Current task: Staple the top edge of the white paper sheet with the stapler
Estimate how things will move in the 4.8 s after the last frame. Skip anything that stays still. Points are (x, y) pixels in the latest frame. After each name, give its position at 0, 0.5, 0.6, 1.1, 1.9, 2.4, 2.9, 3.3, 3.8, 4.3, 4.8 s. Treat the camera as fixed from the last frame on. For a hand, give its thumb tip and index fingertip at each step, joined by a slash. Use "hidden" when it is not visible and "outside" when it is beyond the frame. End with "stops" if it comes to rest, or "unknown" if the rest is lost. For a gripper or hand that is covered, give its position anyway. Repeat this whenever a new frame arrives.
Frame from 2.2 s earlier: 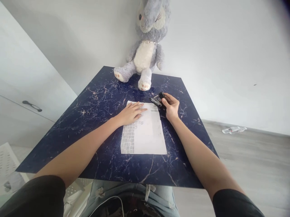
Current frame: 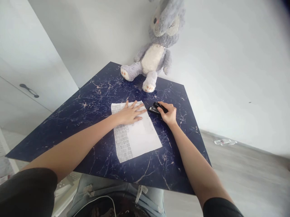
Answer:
black stapler: (158, 108) (160, 107) (159, 107) (159, 107) (157, 108) (156, 108) (156, 109) (156, 109) (154, 111) (148, 114) (149, 114)
white printed paper sheet: (135, 130) (130, 122) (129, 123) (122, 121) (121, 121) (119, 122) (116, 120) (120, 111) (122, 106) (118, 105) (119, 105)
left hand: (142, 119)/(147, 112) (140, 113)/(145, 108) (142, 117)/(147, 113) (133, 105)/(135, 106) (144, 119)/(149, 114) (140, 116)/(143, 110) (139, 114)/(142, 108) (135, 124)/(142, 117) (140, 121)/(145, 113) (139, 115)/(143, 111) (137, 115)/(140, 110)
right hand: (158, 107)/(157, 104) (161, 105)/(161, 101) (161, 105)/(160, 101) (160, 106)/(159, 101) (158, 108)/(155, 103) (158, 107)/(156, 102) (158, 108)/(155, 103) (159, 108)/(154, 104) (157, 109)/(151, 105) (152, 113)/(145, 108) (153, 113)/(146, 108)

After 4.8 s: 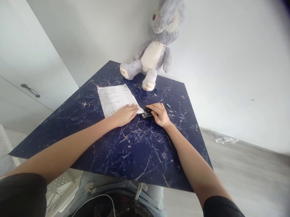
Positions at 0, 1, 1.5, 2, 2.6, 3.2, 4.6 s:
black stapler: (148, 113) (148, 112) (148, 113) (147, 113) (146, 112) (148, 112) (162, 111)
white printed paper sheet: (119, 104) (126, 105) (126, 105) (126, 105) (126, 105) (126, 105) (135, 116)
left hand: (137, 113)/(140, 109) (141, 120)/(145, 112) unknown
right hand: (152, 111)/(145, 106) (152, 113)/(145, 108) (150, 113)/(144, 110) (144, 108)/(147, 115) (141, 111)/(139, 112) (139, 113)/(136, 109) (158, 113)/(159, 107)

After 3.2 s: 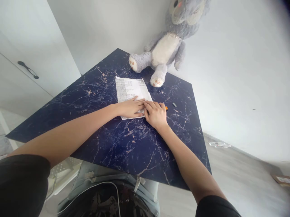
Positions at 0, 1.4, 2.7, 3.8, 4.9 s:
black stapler: (155, 108) (168, 109) (153, 110) (150, 105) (154, 108)
white printed paper sheet: (133, 98) (141, 111) (147, 115) stops
left hand: (143, 116)/(151, 107) (142, 132)/(155, 123) (140, 94)/(143, 99) (143, 97)/(144, 96) (148, 101)/(144, 97)
right hand: (145, 109)/(143, 104) (165, 110)/(166, 105) (164, 112)/(159, 105) (155, 114)/(147, 111) (153, 112)/(155, 106)

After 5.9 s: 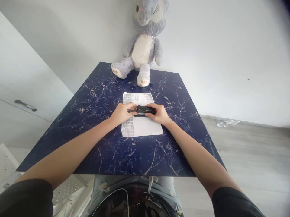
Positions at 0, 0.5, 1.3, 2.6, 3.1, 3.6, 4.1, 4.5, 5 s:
black stapler: (145, 111) (145, 111) (145, 111) (147, 109) (148, 109) (149, 110) (143, 113) (156, 122) (152, 124)
white printed paper sheet: (141, 116) (141, 116) (141, 116) (141, 116) (141, 116) (141, 116) (141, 116) (154, 121) (148, 122)
left hand: (138, 113)/(137, 110) (138, 113)/(138, 110) (136, 114)/(137, 111) (135, 110)/(137, 110) (135, 111)/(137, 111) (135, 115)/(137, 111) (137, 111)/(136, 104) (138, 114)/(140, 106) (136, 118)/(137, 116)
right hand: (146, 114)/(145, 108) (146, 114)/(145, 108) (146, 114)/(146, 108) (148, 112)/(148, 107) (148, 113)/(148, 107) (150, 114)/(150, 108) (144, 118)/(143, 112) (157, 123)/(156, 119) (154, 104)/(155, 98)

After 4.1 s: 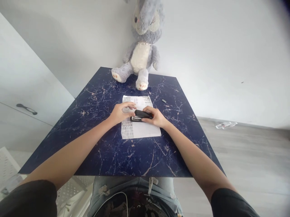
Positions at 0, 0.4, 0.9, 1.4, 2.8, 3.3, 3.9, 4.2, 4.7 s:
black stapler: (142, 116) (155, 124) (151, 126) (151, 126) (151, 126) (144, 126) (148, 118) stops
white printed paper sheet: (140, 118) (152, 123) (147, 124) (111, 120) (140, 128) stops
left hand: (136, 114)/(136, 107) (137, 117)/(139, 109) (136, 120)/(136, 118) (105, 108)/(106, 102) (128, 107)/(134, 107) (132, 114)/(140, 111) (129, 109)/(136, 107) (133, 104)/(138, 103) (135, 102)/(140, 105)
right hand: (143, 120)/(142, 114) (155, 124)/(155, 121) (153, 107)/(153, 101) (115, 101)/(118, 96) (144, 122)/(138, 116) (148, 130)/(147, 126) (151, 120)/(148, 116) (156, 115)/(149, 114) (155, 117)/(148, 114)

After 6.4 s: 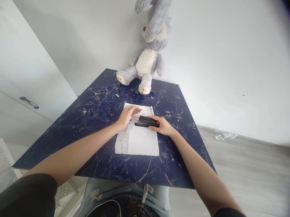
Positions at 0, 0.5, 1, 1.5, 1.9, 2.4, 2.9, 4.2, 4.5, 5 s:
black stapler: (147, 122) (145, 115) (148, 117) (146, 118) stops
small strip of staples: (117, 95) (117, 95) (117, 95) (117, 95) hidden hidden hidden (131, 110) (131, 110) hidden
left hand: (136, 105)/(141, 110) (140, 109)/(141, 108) (136, 108)/(133, 106) (145, 124)/(145, 117) (121, 99)/(124, 100) (123, 104)/(122, 99) (122, 104)/(123, 105) (137, 110)/(136, 108) (137, 109)/(136, 107) (138, 113)/(138, 109)
right hand: (150, 127)/(146, 118) (151, 123)/(144, 120) (148, 120)/(150, 116) (148, 123)/(145, 120) (171, 109)/(171, 112) (169, 110)/(169, 112) (169, 112)/(167, 111) (162, 114)/(159, 114) stops

